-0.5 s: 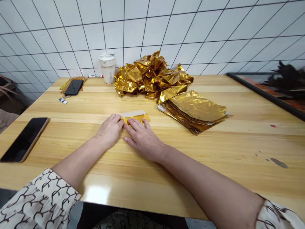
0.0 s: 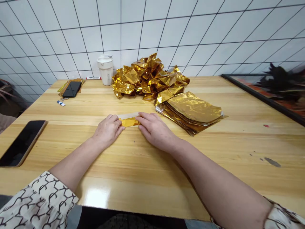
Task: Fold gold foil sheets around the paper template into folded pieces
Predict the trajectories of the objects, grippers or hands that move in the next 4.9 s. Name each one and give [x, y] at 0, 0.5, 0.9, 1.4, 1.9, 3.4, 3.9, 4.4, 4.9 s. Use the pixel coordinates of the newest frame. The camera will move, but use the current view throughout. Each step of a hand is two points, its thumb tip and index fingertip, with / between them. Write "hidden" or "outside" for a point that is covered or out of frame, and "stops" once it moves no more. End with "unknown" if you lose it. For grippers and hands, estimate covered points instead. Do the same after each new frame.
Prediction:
left hand: [122, 126]/[121, 126] [117, 122]/[119, 124] [129, 134]/[128, 126] [129, 138]/[130, 126] [129, 138]/[131, 126] [130, 143]/[132, 127] [133, 142]/[132, 127] [136, 139]/[135, 125] [136, 139]/[135, 126]
right hand: [139, 124]/[132, 120] [140, 125]/[136, 118] [140, 130]/[134, 120] [144, 129]/[135, 126] [138, 120]/[137, 123] [136, 130]/[133, 128] [136, 127]/[135, 128] [134, 120]/[136, 121] [134, 116]/[138, 119]

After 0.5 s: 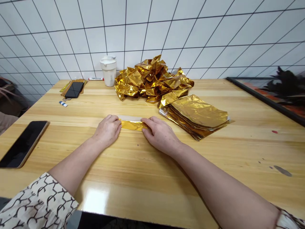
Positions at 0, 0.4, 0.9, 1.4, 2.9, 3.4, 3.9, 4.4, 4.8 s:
left hand: [120, 124]/[121, 127] [131, 137]/[130, 129] [132, 141]/[132, 128] [131, 141]/[133, 128] [133, 146]/[134, 130] [135, 145]/[135, 130] [139, 142]/[137, 128] [139, 143]/[137, 128] [136, 143]/[136, 128]
right hand: [143, 128]/[139, 120] [143, 133]/[137, 123] [147, 132]/[137, 128] [141, 123]/[139, 125] [138, 134]/[135, 131] [139, 130]/[138, 131] [136, 123]/[138, 123] [137, 118]/[140, 121] [133, 121]/[137, 121]

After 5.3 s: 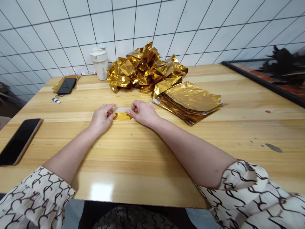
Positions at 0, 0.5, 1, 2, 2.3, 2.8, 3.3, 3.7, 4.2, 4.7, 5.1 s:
left hand: [112, 114]/[117, 106] [113, 113]/[116, 109] [114, 112]/[114, 108] [112, 111]/[116, 114] [121, 117]/[121, 115] [122, 115]/[123, 115] [116, 116]/[118, 117] [116, 119]/[124, 119] [119, 117]/[123, 119] [118, 117]/[120, 118] [116, 117]/[117, 117]
right hand: [128, 111]/[131, 112] [131, 110]/[131, 111] [131, 110]/[131, 107] [132, 110]/[129, 114] [132, 111]/[124, 110] [130, 111]/[126, 112] [135, 113]/[130, 113] [134, 114]/[132, 116] [125, 118]/[120, 115] [132, 116]/[128, 117] [134, 117]/[132, 116]

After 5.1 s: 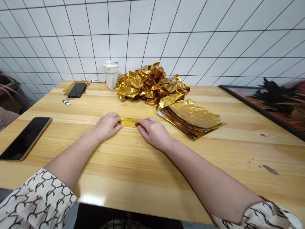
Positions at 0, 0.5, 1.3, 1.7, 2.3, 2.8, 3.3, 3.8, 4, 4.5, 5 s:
left hand: [121, 125]/[121, 124] [121, 125]/[120, 126] [120, 121]/[122, 123] [118, 119]/[120, 118] [124, 125]/[127, 127] [130, 132]/[131, 125] [132, 130]/[129, 123] [130, 134]/[127, 120] [130, 133]/[127, 120] [131, 133]/[127, 119] [134, 132]/[133, 121]
right hand: [138, 126]/[136, 125] [136, 126]/[135, 122] [138, 121]/[134, 120] [140, 120]/[136, 118] [139, 121]/[137, 120] [124, 138]/[125, 121] [128, 135]/[131, 121] [128, 135]/[131, 122] [126, 131]/[131, 120] unknown

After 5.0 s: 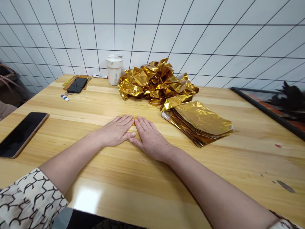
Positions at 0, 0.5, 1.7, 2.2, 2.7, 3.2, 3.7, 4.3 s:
folded gold foil sheet: [134, 120] [130, 120] [131, 121] [130, 120] [130, 121] [130, 124] [134, 126] [131, 127]
left hand: [135, 133]/[134, 120] [127, 136]/[124, 120] [117, 121]/[118, 125] [114, 121]/[116, 125] [115, 117]/[117, 121] [116, 115]/[118, 117] [131, 132]/[133, 126] [131, 132]/[131, 124]
right hand: [127, 137]/[131, 120] [127, 136]/[133, 120] [143, 126]/[144, 131] [142, 125]/[141, 126] [143, 124]/[140, 125] [144, 120]/[145, 125] [143, 122]/[141, 122] [132, 132]/[128, 125]

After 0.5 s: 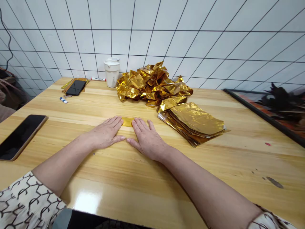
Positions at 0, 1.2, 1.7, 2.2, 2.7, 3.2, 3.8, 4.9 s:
folded gold foil sheet: [127, 122] [128, 123] [127, 122] [127, 122] [127, 125] [131, 127] [129, 128] [127, 127]
left hand: [125, 137]/[122, 122] [115, 123]/[116, 127] [112, 122]/[114, 126] [113, 119]/[114, 123] [114, 116]/[116, 119] [128, 133]/[130, 127] [129, 133]/[129, 125] [116, 121]/[114, 123]
right hand: [125, 137]/[130, 122] [141, 127]/[141, 132] [139, 126]/[138, 127] [140, 125]/[137, 126] [141, 121]/[142, 126] [141, 123]/[139, 124] [129, 133]/[126, 126] [142, 122]/[138, 125]

